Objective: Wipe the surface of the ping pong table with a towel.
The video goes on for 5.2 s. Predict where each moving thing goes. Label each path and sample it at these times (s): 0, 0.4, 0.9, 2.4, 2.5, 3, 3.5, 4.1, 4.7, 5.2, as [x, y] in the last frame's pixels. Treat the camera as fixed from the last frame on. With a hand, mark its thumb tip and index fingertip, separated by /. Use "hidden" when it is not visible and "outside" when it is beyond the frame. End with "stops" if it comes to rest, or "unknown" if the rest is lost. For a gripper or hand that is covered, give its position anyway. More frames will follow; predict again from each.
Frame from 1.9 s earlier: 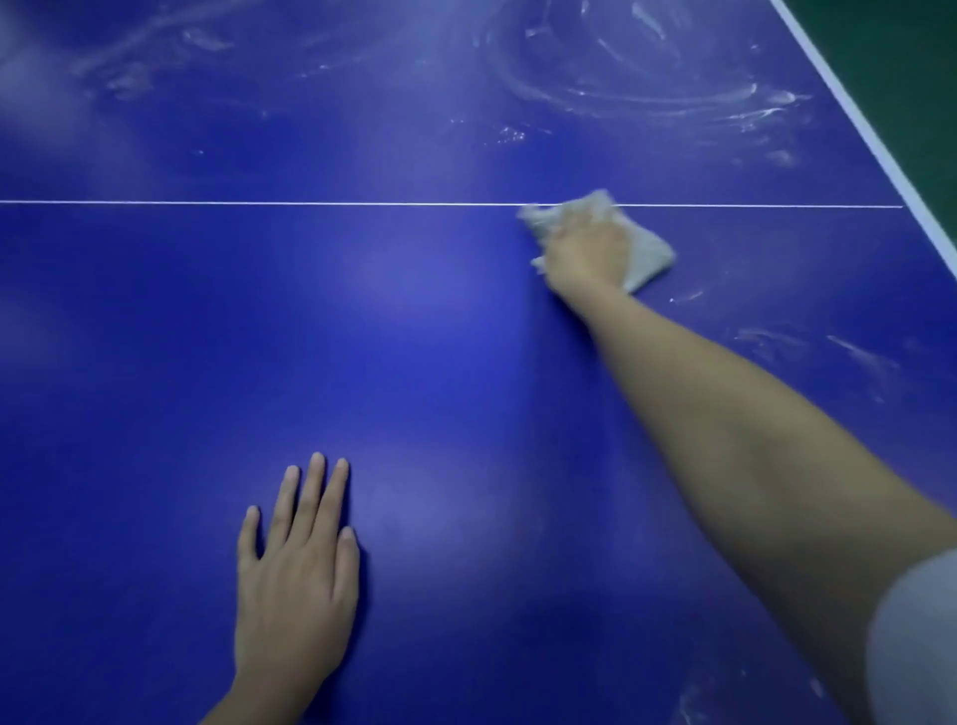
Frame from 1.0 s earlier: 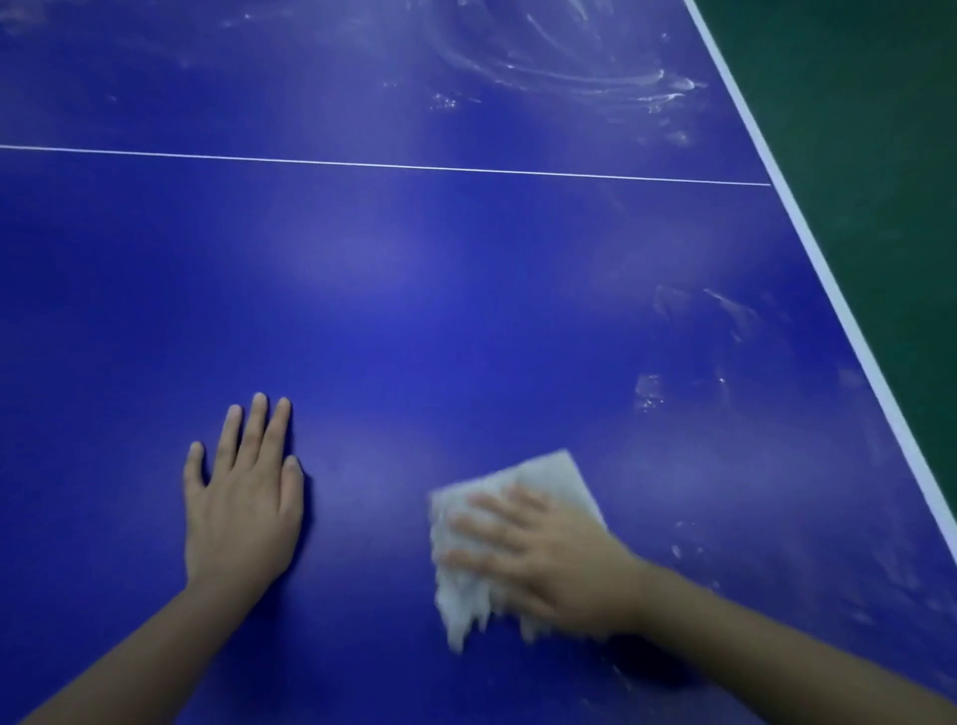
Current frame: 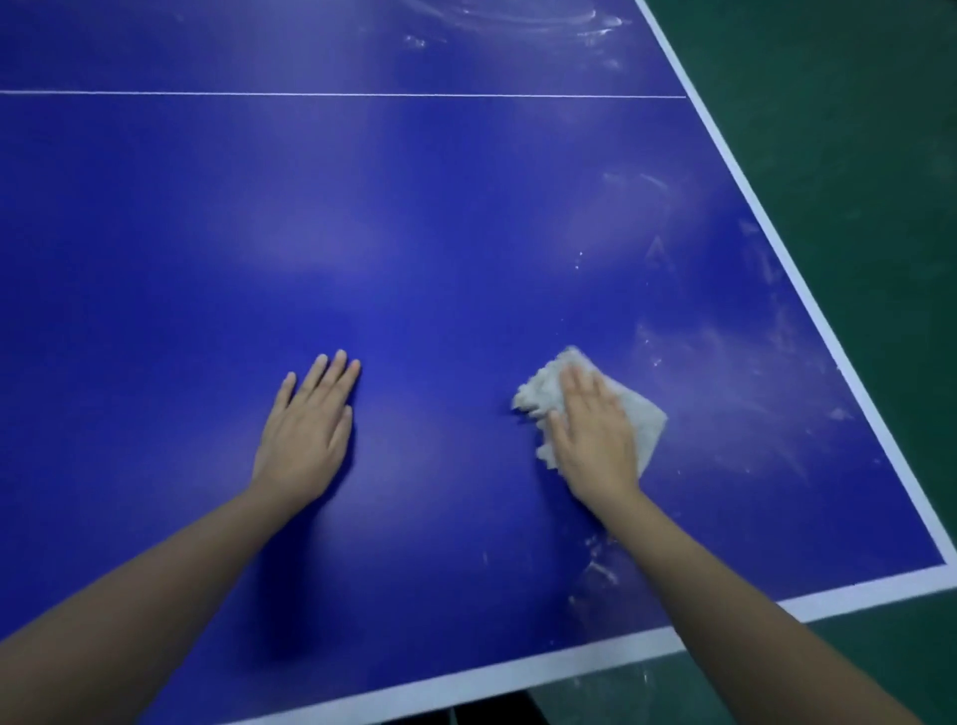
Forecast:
light grey towel: [589, 413] [476, 557] [520, 560] [605, 216] [631, 181] [583, 138] [606, 120] [619, 295] [563, 209] [738, 259]
left hand: [344, 408]/[352, 362] [338, 418]/[351, 375] [346, 418]/[355, 371] [483, 263]/[470, 230] [486, 262]/[472, 229] [492, 257]/[471, 234] [491, 258]/[469, 234] [493, 259]/[471, 234] [482, 265]/[469, 233] [484, 263]/[470, 233]
right hand: [554, 406]/[566, 366] [444, 588]/[424, 535] [483, 568]/[483, 511] [580, 225]/[564, 201] [604, 172]/[604, 151] [562, 137]/[557, 115] [586, 109]/[587, 97] [611, 316]/[577, 295] [541, 218]/[529, 184] [712, 254]/[712, 224]

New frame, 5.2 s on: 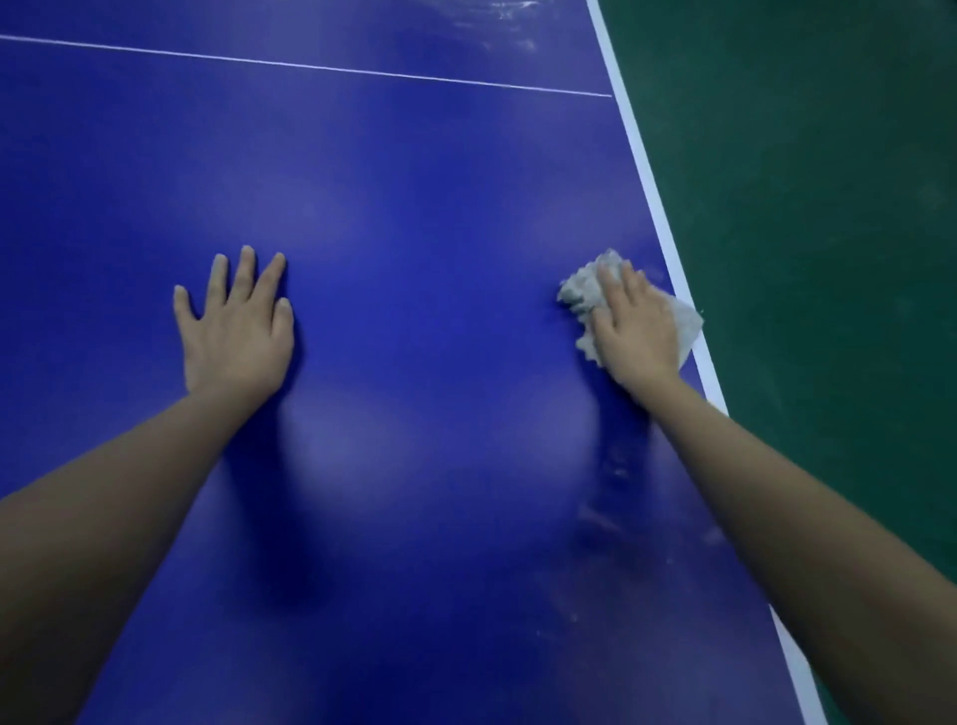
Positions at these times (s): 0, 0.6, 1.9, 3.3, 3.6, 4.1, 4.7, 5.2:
light grey towel: [630, 312] [556, 657] [696, 485] [633, 247] [641, 357] [586, 133] [601, 161] [707, 195]
left hand: [279, 299]/[270, 254] [321, 395]/[315, 341] [488, 576]/[437, 532] [493, 574]/[428, 539] [493, 576]/[426, 544] [537, 546]/[484, 565] [672, 418]/[634, 446] [731, 344]/[694, 335]
right hand: [597, 304]/[604, 263] [522, 681]/[500, 591] [664, 497]/[646, 436] [603, 263]/[587, 220] [647, 393]/[587, 372] [568, 154]/[539, 126] [605, 185]/[567, 185] [724, 186]/[697, 183]

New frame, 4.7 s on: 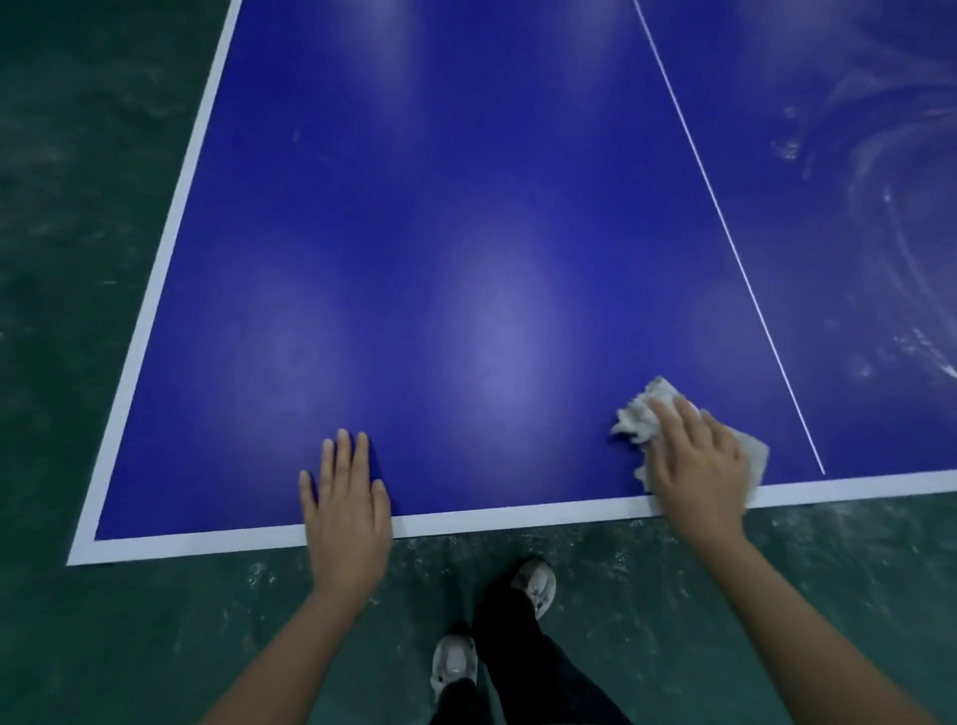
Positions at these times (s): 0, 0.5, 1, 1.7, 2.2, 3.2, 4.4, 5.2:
light grey towel: [689, 442] [727, 654] outside outside outside [891, 385] [796, 196] [845, 72]
left hand: [372, 474]/[351, 432] [449, 568]/[454, 510] outside outside outside [803, 345]/[794, 327] [731, 238]/[692, 218] [721, 246]/[684, 228]
right hand: [651, 442]/[652, 412] [748, 684]/[748, 643] outside/[856, 723] outside outside [861, 418]/[839, 366] [768, 214]/[749, 176] [815, 55]/[842, 50]

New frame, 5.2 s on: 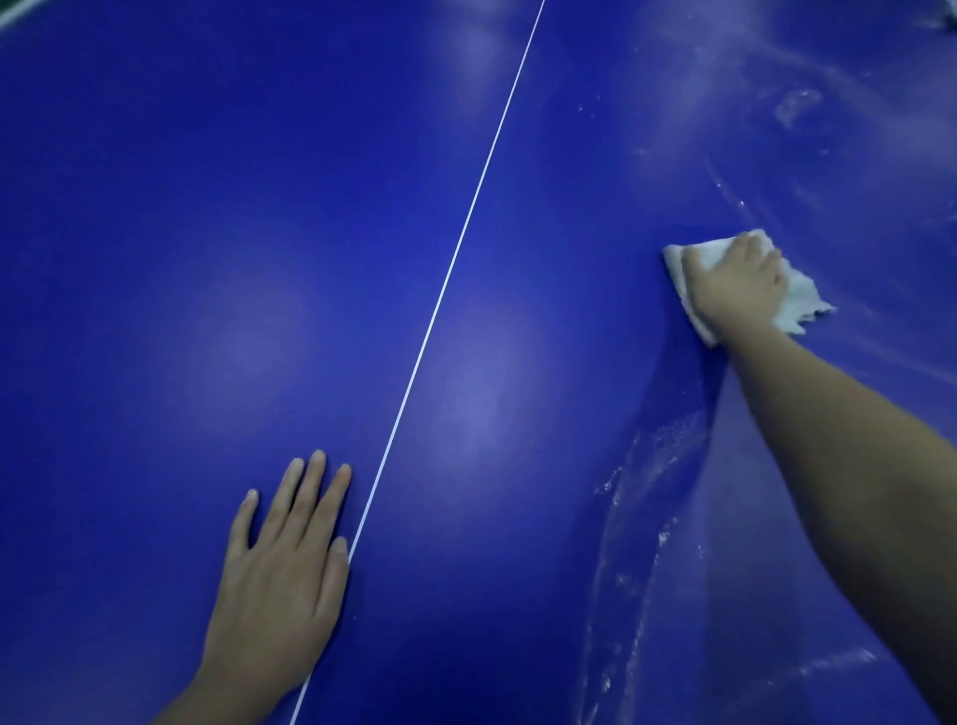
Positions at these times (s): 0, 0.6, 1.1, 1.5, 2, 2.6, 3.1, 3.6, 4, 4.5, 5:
light grey towel: [742, 286] [782, 343] [592, 623] [681, 643] outside outside outside outside outside [840, 621] [758, 482]
left hand: [337, 537]/[334, 472] [339, 535]/[337, 470] [337, 538]/[334, 466] [331, 529]/[336, 466] [334, 531]/[336, 464] [337, 534]/[335, 464] [338, 535]/[337, 467] [341, 533]/[338, 467] [616, 582]/[607, 509] [643, 551]/[622, 482] [662, 562]/[617, 486]
right hand: [698, 251]/[752, 252] [702, 308]/[765, 286] [510, 681]/[518, 562] [592, 642]/[628, 544] outside outside outside outside [881, 719]/[887, 648] [780, 648]/[739, 590] [702, 490]/[686, 432]

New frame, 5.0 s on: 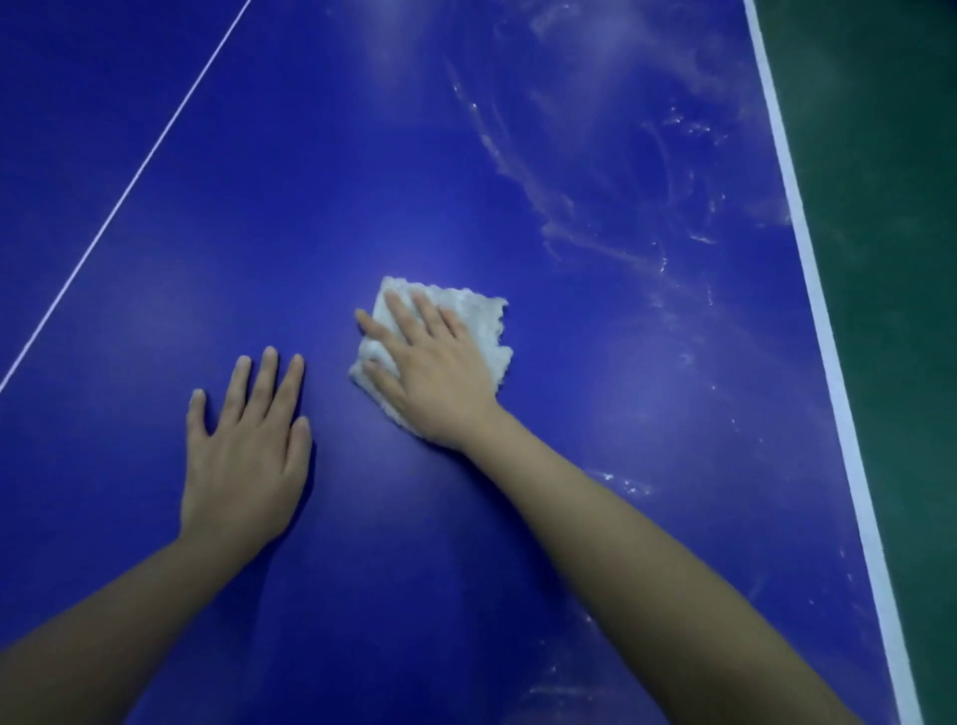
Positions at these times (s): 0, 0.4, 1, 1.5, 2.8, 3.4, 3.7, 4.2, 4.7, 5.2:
light grey towel: [432, 351] [645, 371] [597, 491] outside outside outside outside outside [744, 613] [632, 670]
left hand: [300, 418]/[286, 360] [298, 419]/[285, 360] [297, 416]/[286, 358] [216, 588]/[226, 513] [226, 625]/[230, 554] outside/[497, 713] outside/[506, 712] outside/[501, 711] outside/[496, 715] outside/[485, 724]
right hand: [366, 358]/[366, 310] [588, 357]/[592, 325] [536, 458]/[555, 409] outside outside outside outside/[819, 654] outside/[813, 721] [703, 669]/[651, 609] outside/[547, 720]

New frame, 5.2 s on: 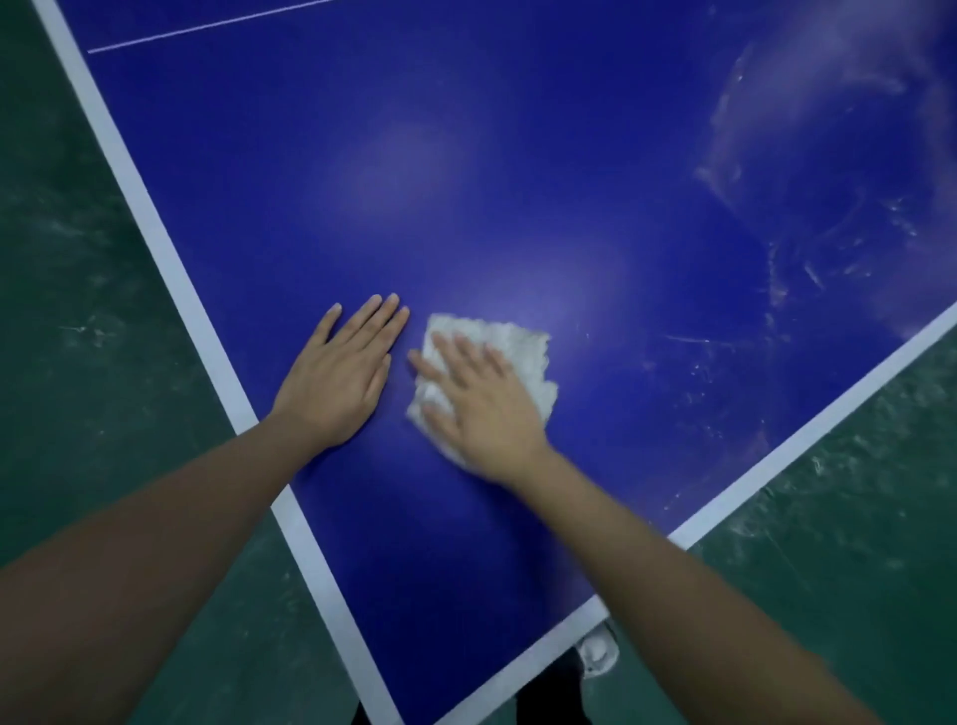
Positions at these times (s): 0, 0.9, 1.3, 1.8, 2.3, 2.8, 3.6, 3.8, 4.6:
light grey towel: [483, 386] [736, 322] [678, 438] [625, 470] outside outside [408, 507] [537, 370] [589, 512]
left hand: [385, 349]/[395, 303] [375, 414]/[340, 377] [418, 481]/[390, 436] [412, 497]/[395, 448] outside outside outside/[254, 681] [385, 626]/[317, 594] [397, 594]/[356, 548]
right hand: [426, 400]/[419, 351] [684, 319]/[672, 287] [660, 489]/[616, 457] [583, 517]/[546, 463] outside outside [382, 481]/[364, 446] [495, 351]/[486, 314] [567, 567]/[530, 501]

